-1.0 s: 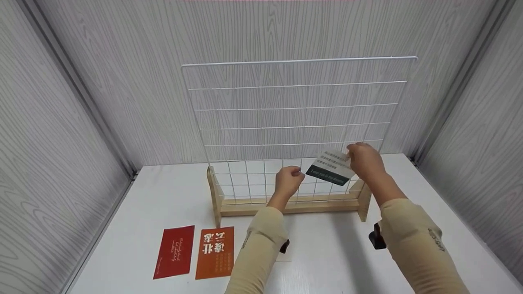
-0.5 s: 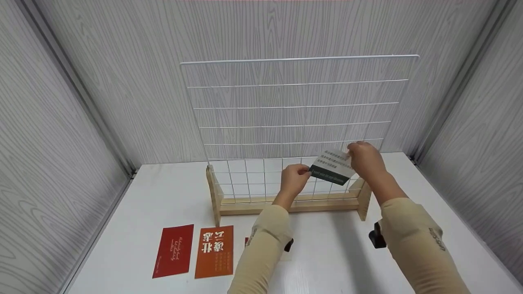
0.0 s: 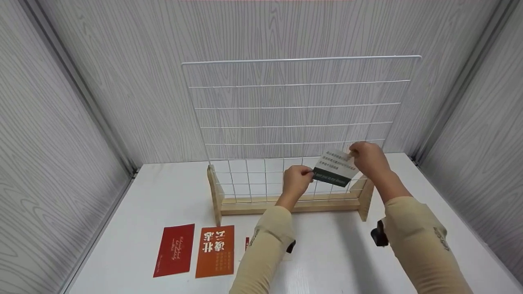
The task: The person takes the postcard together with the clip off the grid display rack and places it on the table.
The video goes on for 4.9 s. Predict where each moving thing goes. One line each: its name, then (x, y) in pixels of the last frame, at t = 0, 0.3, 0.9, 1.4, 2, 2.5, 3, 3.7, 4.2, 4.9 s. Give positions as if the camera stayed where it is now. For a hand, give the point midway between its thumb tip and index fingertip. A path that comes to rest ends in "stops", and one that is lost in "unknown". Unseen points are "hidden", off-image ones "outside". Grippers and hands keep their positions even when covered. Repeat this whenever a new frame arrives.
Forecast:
white and dark green postcard: (336, 167) (336, 168) (337, 169) (337, 169) (336, 175) (332, 176) (332, 185) (328, 201) (326, 214) (325, 226)
small wooden clip: (348, 156) (348, 156) (350, 156) (352, 155) (360, 156) (369, 161) (378, 170) (391, 185) (396, 197) (400, 214)
left hand: (310, 169) (310, 169) (309, 171) (309, 171) (305, 176) (301, 179) (300, 186) (298, 203) (299, 217) (300, 229)
right hand: (349, 147) (349, 149) (350, 149) (351, 149) (362, 150) (370, 156) (379, 164) (392, 179) (398, 190) (398, 205)

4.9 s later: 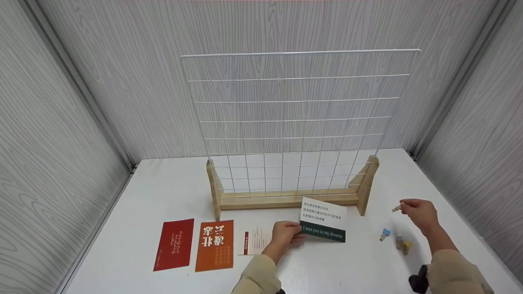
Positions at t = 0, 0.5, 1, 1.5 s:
white and dark green postcard: (323, 220) (323, 230) (322, 236) hidden
small wooden clip: (397, 208) (395, 223) (394, 236) hidden
left hand: (297, 222) (296, 232) (295, 238) unknown
right hand: (395, 199) (394, 213) (393, 226) unknown

